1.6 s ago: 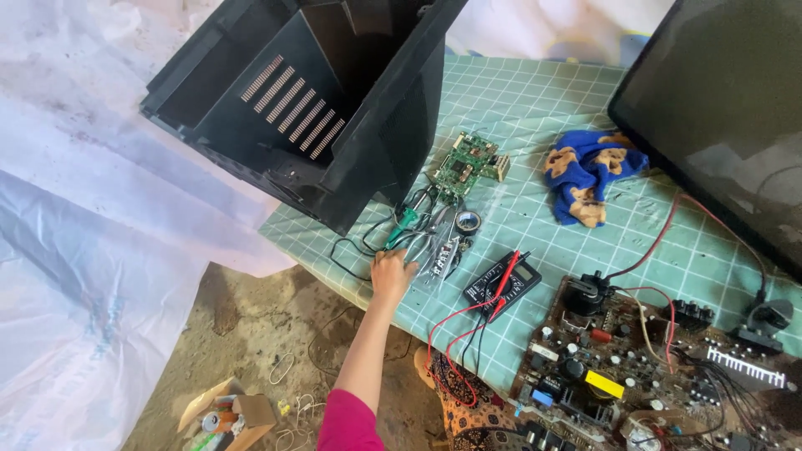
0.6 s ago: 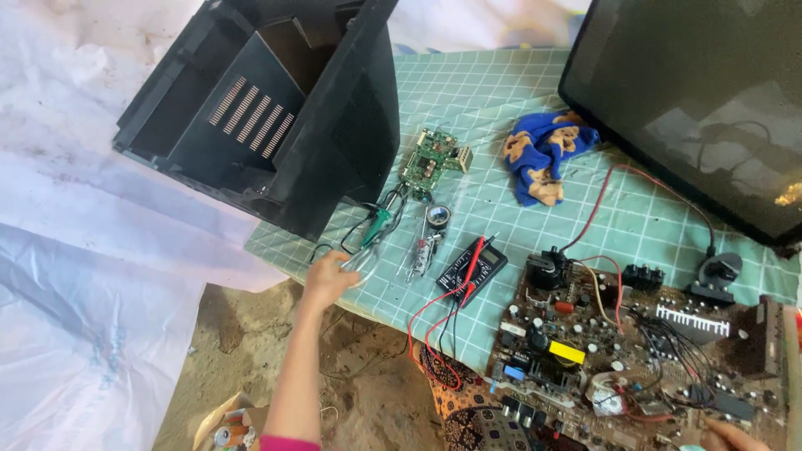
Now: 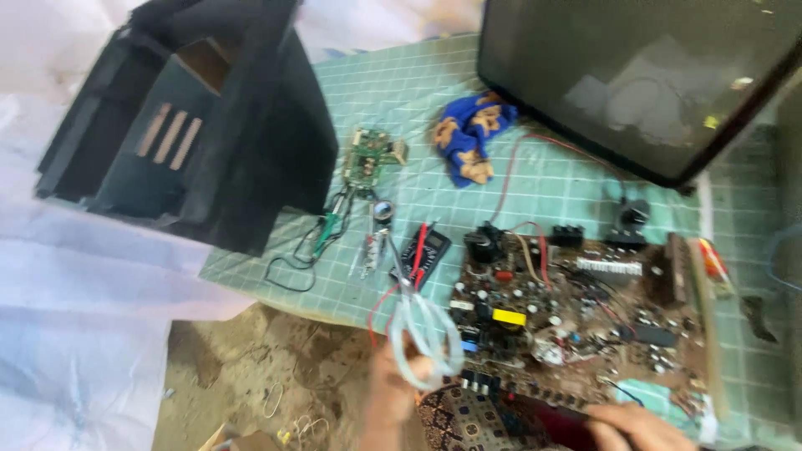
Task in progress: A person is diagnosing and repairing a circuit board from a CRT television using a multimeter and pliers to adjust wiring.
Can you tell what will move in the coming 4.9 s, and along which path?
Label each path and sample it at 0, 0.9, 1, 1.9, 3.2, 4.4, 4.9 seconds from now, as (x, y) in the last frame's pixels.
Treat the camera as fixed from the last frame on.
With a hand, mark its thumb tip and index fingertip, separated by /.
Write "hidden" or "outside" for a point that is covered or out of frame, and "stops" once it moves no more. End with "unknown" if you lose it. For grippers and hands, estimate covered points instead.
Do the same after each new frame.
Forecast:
grey-handled metal scissors: (414, 313) (650, 426) (653, 434) outside (616, 450) stops
small wired circuit board with white tube socket: (549, 347) (549, 347) (549, 347) (572, 371) (577, 382) (569, 389) (566, 396)
left hand: (410, 375)/(433, 343) outside outside (592, 379)/(592, 362) (604, 392)/(604, 377) (585, 387)/(590, 362) (584, 388)/(587, 362)
right hand: (597, 421)/(595, 412) outside/(648, 415) outside/(648, 405) outside/(625, 399) outside/(601, 411) outside/(595, 417) outside/(605, 401)

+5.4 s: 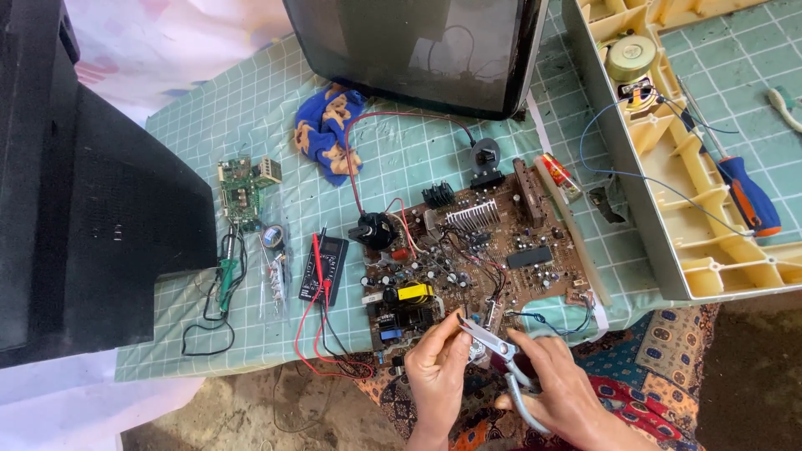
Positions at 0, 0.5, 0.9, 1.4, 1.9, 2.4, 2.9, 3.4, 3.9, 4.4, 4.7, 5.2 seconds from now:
small wired circuit board with white tube socket: (479, 347) (482, 350) (480, 351) (486, 354) stops
left hand: (469, 339)/(461, 311) (473, 343)/(464, 313) (472, 345)/(463, 316) (476, 350)/(467, 321) (478, 350)/(471, 322) (481, 352)/(477, 325) (482, 350)/(476, 326) (482, 351)/(472, 325) (464, 343)/(465, 334) stops
right hand: (494, 406)/(515, 329) (492, 405)/(511, 328) (491, 410)/(511, 326) (492, 399)/(516, 329) (496, 386)/(513, 328) (496, 384)/(513, 329) (496, 385)/(512, 332) (497, 387)/(511, 332) (497, 393)/(507, 332) (496, 392)/(507, 330) (493, 395)/(507, 328) (489, 403)/(506, 327)

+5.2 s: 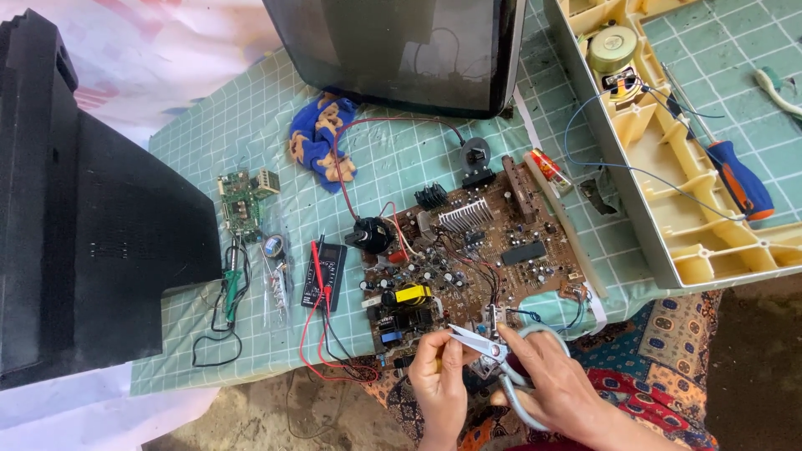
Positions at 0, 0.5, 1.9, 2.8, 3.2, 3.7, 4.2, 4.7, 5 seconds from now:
grey-handled metal scissors: (505, 358) (506, 357) (511, 362) (510, 367) (567, 282) (579, 246) (569, 221) stops
small wired circuit board with white tube socket: (484, 358) (486, 357) (491, 356) (493, 358) (470, 340) (470, 347) (472, 344) (481, 348) (481, 352)
left hand: (460, 343)/(463, 336) (475, 352)/(463, 329) (483, 354)/(480, 331) (485, 354)/(475, 323) (457, 340)/(448, 314) (461, 345)/(452, 318) (461, 342)/(450, 315) (480, 348)/(478, 344) (484, 351)/(478, 350)
right hand: (490, 402)/(502, 325) (489, 400)/(504, 323) (495, 390)/(505, 330) (498, 391)/(505, 332) (565, 313)/(578, 262) (581, 277)/(603, 240) (563, 247)/(586, 208) (497, 343)/(488, 329) (488, 347)/(475, 337)

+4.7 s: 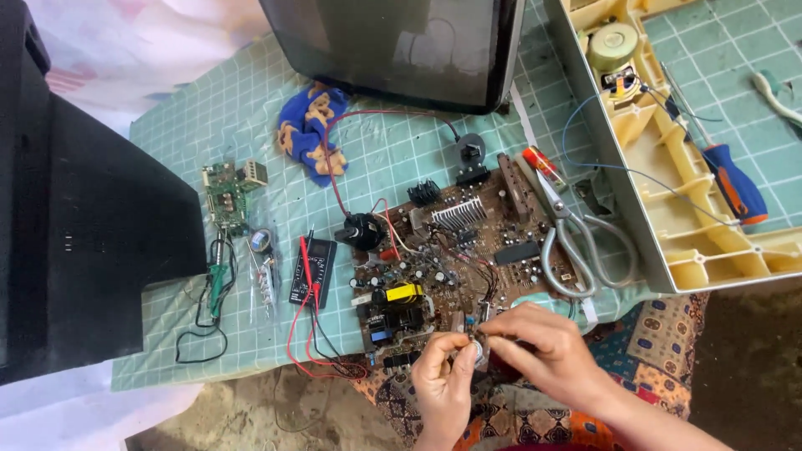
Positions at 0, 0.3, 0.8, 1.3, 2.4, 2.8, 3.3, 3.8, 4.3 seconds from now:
right hand: (493, 345)/(484, 330) (483, 348)/(471, 338) (480, 348)/(468, 340) (483, 346)/(473, 341) (489, 344)/(486, 349) (492, 339)/(491, 352) (491, 334)/(482, 337) stops

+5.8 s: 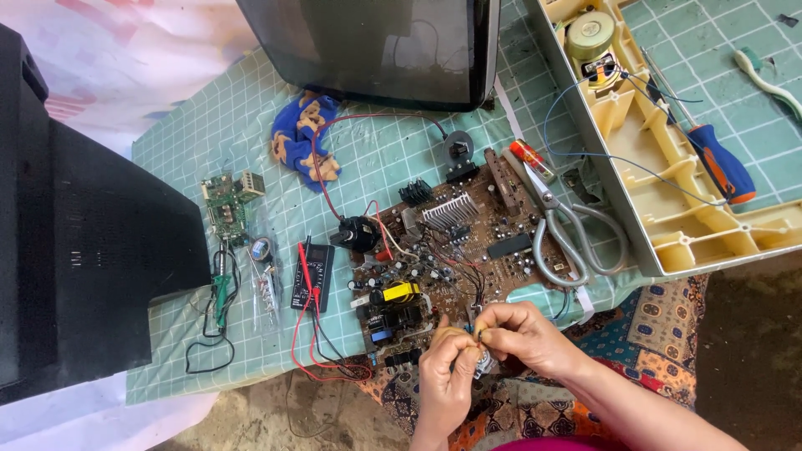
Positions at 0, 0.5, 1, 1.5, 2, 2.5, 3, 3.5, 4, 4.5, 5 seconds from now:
grey-handled metal scissors: (559, 215) (559, 215) (561, 215) (504, 315) (484, 366) (477, 366) (485, 354) (490, 342) stops
small wired circuit board with white tube socket: (482, 356) (467, 343) (459, 341) (468, 347) (459, 349) stops
left hand: (481, 347)/(480, 355) (461, 338)/(460, 336) (449, 337)/(446, 330) (439, 340)/(438, 328) (436, 343)/(430, 330) (443, 349)/(435, 333) (449, 352)/(444, 341) (454, 347)/(450, 340) stops
right hand: (482, 337)/(478, 342) (541, 256)/(544, 241) (571, 250)/(581, 200) (536, 345)/(531, 293) (482, 407)/(482, 326) (477, 422)/(477, 331) (478, 407)/(484, 321) (493, 366)/(498, 314) (496, 360)/(496, 315) (499, 357)/(497, 316) (481, 375)/(493, 313)

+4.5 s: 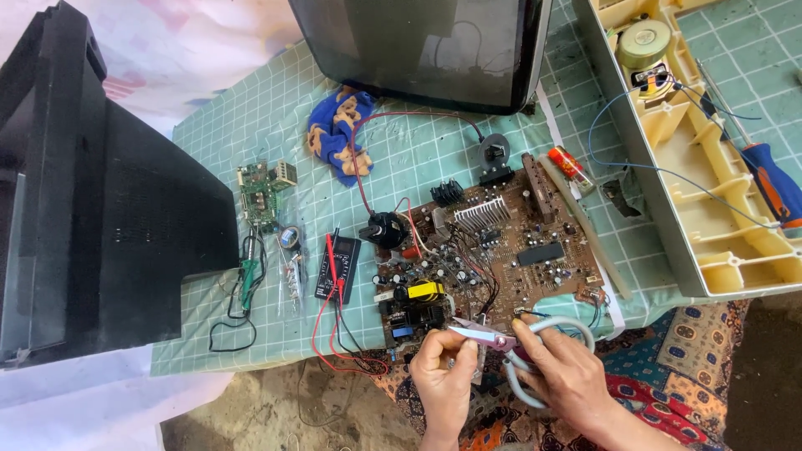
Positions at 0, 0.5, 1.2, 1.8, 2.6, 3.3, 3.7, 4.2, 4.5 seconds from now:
right hand: (519, 363)/(520, 322) (500, 380)/(518, 319) (504, 376)/(516, 317) (507, 369)/(516, 319) (506, 374)/(515, 322) (502, 388)/(513, 323) (497, 395)/(513, 321) (502, 387)/(514, 326) (503, 388)/(513, 325)

